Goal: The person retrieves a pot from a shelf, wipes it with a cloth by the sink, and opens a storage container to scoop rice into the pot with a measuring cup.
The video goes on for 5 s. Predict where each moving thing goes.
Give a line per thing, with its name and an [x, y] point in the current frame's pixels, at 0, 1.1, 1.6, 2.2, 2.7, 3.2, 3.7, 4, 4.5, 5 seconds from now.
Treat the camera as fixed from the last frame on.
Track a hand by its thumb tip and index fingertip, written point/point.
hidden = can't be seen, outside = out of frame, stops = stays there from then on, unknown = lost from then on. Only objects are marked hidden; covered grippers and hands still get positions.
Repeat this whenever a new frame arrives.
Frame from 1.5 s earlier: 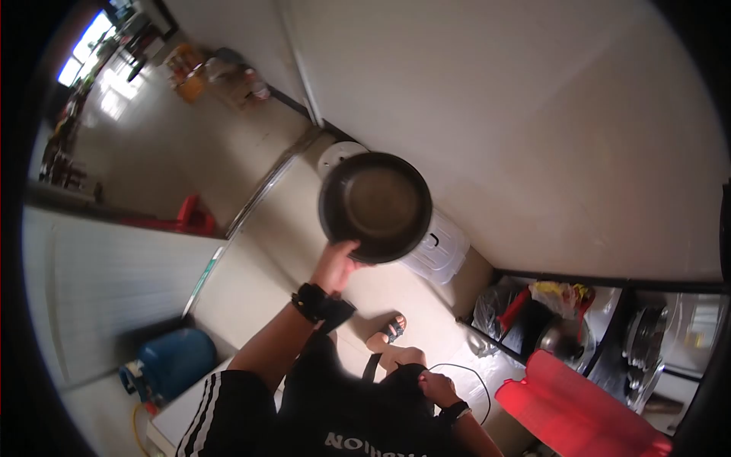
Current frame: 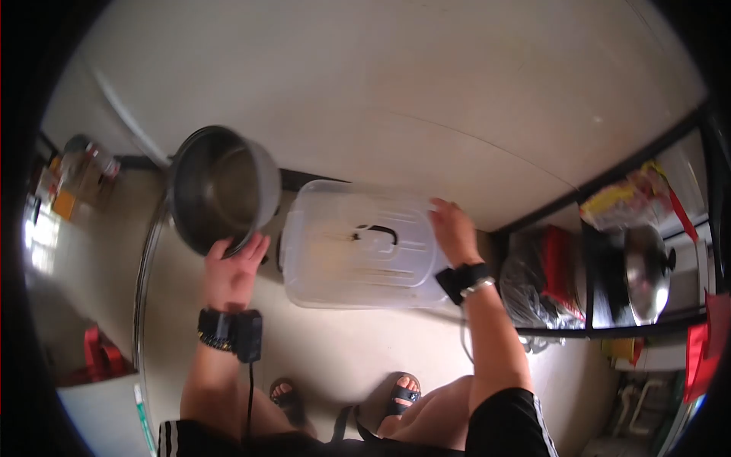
dark metal rice cooker pot: [224, 191] [207, 183] [195, 187] [206, 195] [261, 209] [224, 195] [181, 209] [186, 210] [189, 200] [228, 185]
clear plastic lid with black handle: [368, 244] [368, 244] [368, 244] [352, 247] [350, 252] [344, 229] [289, 230] [281, 227] stops
left hand: [228, 239]/[237, 236] [215, 239]/[224, 234] [203, 233]/[218, 226] [219, 240]/[228, 232] [260, 251]/[266, 247] [231, 239]/[234, 238] [191, 246]/[193, 241] [191, 245]/[193, 242] [194, 241]/[197, 233] [224, 233]/[231, 222]
right hand: [425, 215]/[430, 198] [305, 261]/[305, 208] [462, 214]/[459, 218] [474, 207]/[457, 208] [472, 207]/[455, 203] [468, 204]/[456, 199] [398, 199]/[390, 193] [387, 197]/[384, 191] [383, 201]/[379, 193] [415, 290]/[405, 257]

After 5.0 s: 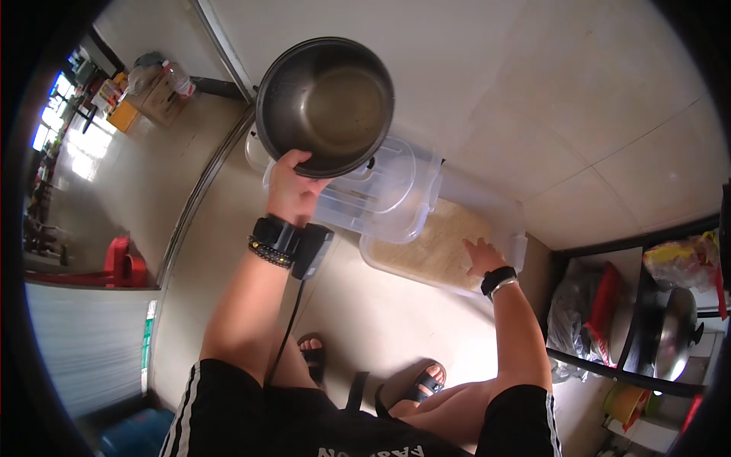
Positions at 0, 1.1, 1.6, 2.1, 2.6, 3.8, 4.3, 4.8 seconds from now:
dark metal rice cooker pot: [326, 107] [303, 98] [313, 98] [331, 103] [340, 104] [341, 104] [335, 105] [342, 105]
left hand: [307, 153]/[317, 145] [294, 141]/[303, 131] [299, 141]/[308, 134] [315, 154]/[322, 145] [323, 156]/[333, 140] [320, 153]/[331, 141] [315, 157]/[324, 141] [321, 151]/[334, 143]
right hand: [470, 275]/[469, 240] [432, 257]/[431, 255] [433, 248]/[435, 249] [477, 224]/[471, 233] [492, 222]/[475, 223] [570, 245]/[557, 247] [547, 281]/[550, 277] [509, 243]/[511, 241]

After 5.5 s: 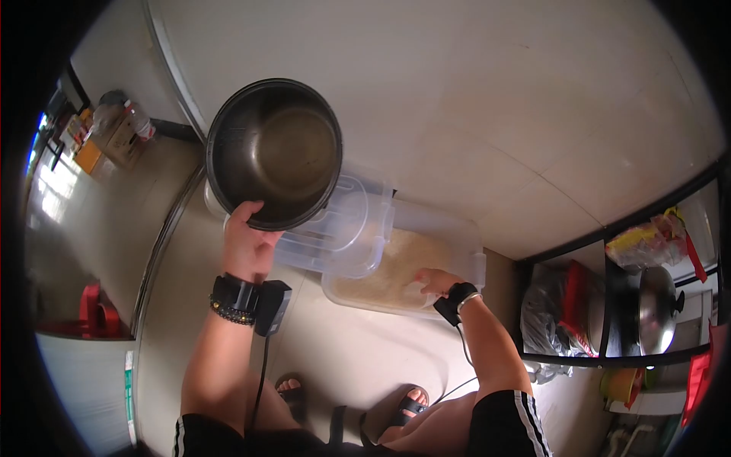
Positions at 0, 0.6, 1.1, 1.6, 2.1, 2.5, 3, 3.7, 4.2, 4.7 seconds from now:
dark metal rice cooker pot: [274, 154] [282, 156] [290, 159] [320, 176] [336, 190] [348, 202] [377, 228] [350, 212] [328, 193] [306, 185]
clear plastic measuring cup: [417, 291] [431, 253] [386, 274] [407, 265] [434, 251] [461, 215] [392, 216] [370, 201] [405, 255] [375, 267]
left hand: [258, 203]/[269, 193] [274, 221]/[271, 205] [267, 202]/[281, 192] [282, 206]/[295, 204] [295, 212]/[307, 217] [311, 225]/[313, 218] [343, 250]/[351, 247] [328, 241]/[338, 242] [304, 225]/[314, 229] [279, 220]/[289, 223]
right hand: [421, 292]/[415, 280] [429, 257]/[429, 244] [391, 285]/[384, 281] [416, 263]/[409, 257] [449, 246]/[438, 239] [487, 209]/[470, 197] [420, 211]/[414, 185] [407, 220]/[393, 195] [410, 261]/[409, 239] [382, 273]/[378, 260]

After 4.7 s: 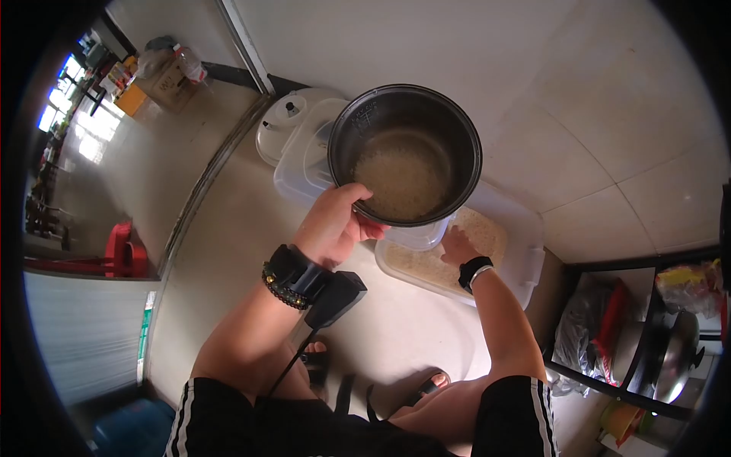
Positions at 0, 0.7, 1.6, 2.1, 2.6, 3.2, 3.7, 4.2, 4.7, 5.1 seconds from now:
dark metal rice cooker pot: [404, 154] [426, 160] [456, 193] [464, 215] [457, 203] [440, 184] [417, 171] [406, 164] [435, 168] [430, 174]
clear plastic measuring cup: [441, 248] [459, 251] [562, 217] [505, 209] [496, 203] [522, 220] [467, 238] [439, 258] [461, 262] [459, 241]
left hand: [367, 189]/[377, 193] [388, 191]/[397, 197] [421, 220]/[427, 214] [432, 241]/[434, 231] [423, 233]/[431, 230] [407, 215]/[415, 216] [380, 205]/[389, 207] [370, 198]/[379, 202] [394, 203]/[403, 201] [388, 207]/[397, 210]
right hand: [444, 254]/[442, 239] [471, 249]/[463, 243] [582, 221]/[567, 205] [523, 224]/[523, 191] [514, 231]/[500, 210] [514, 222]/[530, 200] [459, 238]/[465, 218] [436, 261]/[427, 251] [472, 254]/[464, 250] [469, 240]/[469, 231]

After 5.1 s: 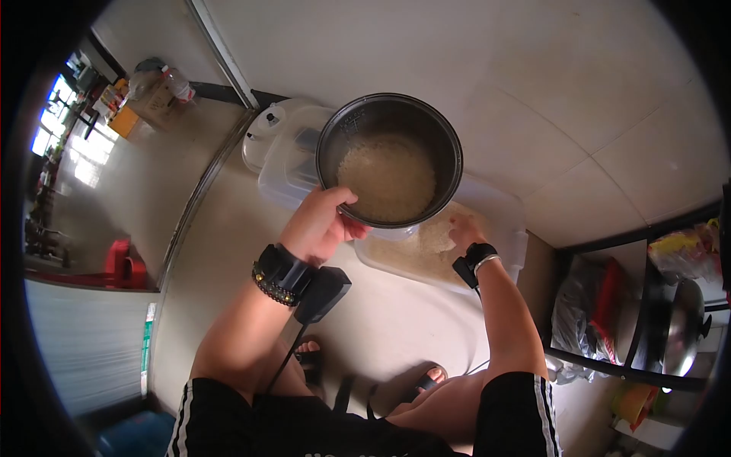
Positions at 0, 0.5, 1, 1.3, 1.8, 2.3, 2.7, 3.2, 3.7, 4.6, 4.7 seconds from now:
dark metal rice cooker pot: [389, 160] [357, 146] [380, 148] [408, 165] [428, 184] [442, 201] [427, 194] [417, 184] [406, 176] [386, 159] [382, 158]
clear plastic measuring cup: [442, 233] [421, 250] [444, 242] [474, 235] [536, 204] [491, 186] [475, 179] [465, 171] [471, 169] [437, 233] [432, 233]
left hand: [353, 193]/[363, 196] [322, 181]/[334, 183] [346, 182]/[356, 183] [373, 193]/[382, 193] [395, 211]/[397, 196] [409, 227]/[410, 214] [400, 224]/[407, 224] [391, 213]/[400, 212] [382, 208]/[392, 208] [357, 193]/[366, 192] [350, 194]/[360, 191]
right hand: [451, 230]/[451, 222] [423, 251]/[416, 241] [455, 238]/[448, 236] [486, 234]/[477, 228] [555, 205]/[540, 194] [517, 190]/[519, 153] [487, 207]/[474, 179] [475, 202]/[468, 170] [476, 197]/[491, 159] [434, 239]/[440, 219] [432, 240]/[437, 221]

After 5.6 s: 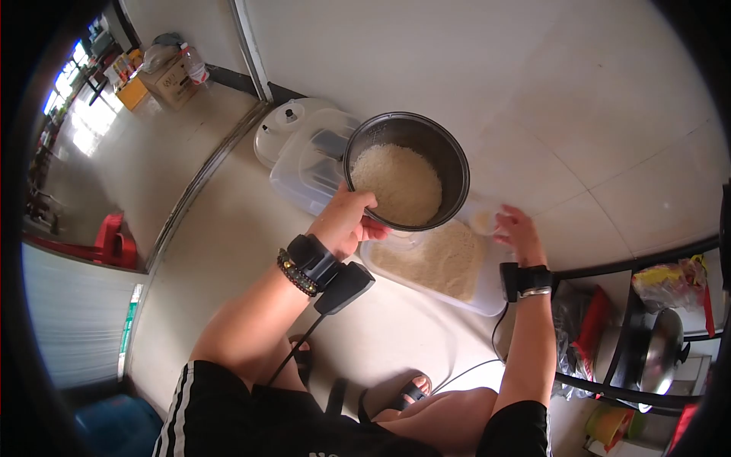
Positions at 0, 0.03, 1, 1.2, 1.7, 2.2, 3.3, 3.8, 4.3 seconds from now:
dark metal rice cooker pot: [407, 171] [408, 173] [419, 189] [408, 177] [401, 169] [389, 157] [406, 169] [418, 179] [416, 180]
clear plastic measuring cup: [483, 222] [491, 214] [518, 183] [485, 218] [450, 248] [444, 246] [474, 239] [484, 234] [485, 225]
left hand: [376, 199]/[383, 193] [378, 200]/[384, 194] [387, 218]/[392, 208] [379, 208]/[386, 208] [374, 204]/[382, 202] [362, 190]/[370, 190] [376, 198]/[382, 199] [386, 209]/[393, 202] [384, 210]/[388, 195]
right hand: [500, 216]/[501, 207] [508, 211]/[510, 201] [510, 189]/[530, 162] [486, 221]/[499, 201] [448, 248]/[456, 231] [443, 245]/[451, 230] [484, 234]/[482, 229] [500, 230]/[496, 223] [500, 222]/[498, 214]

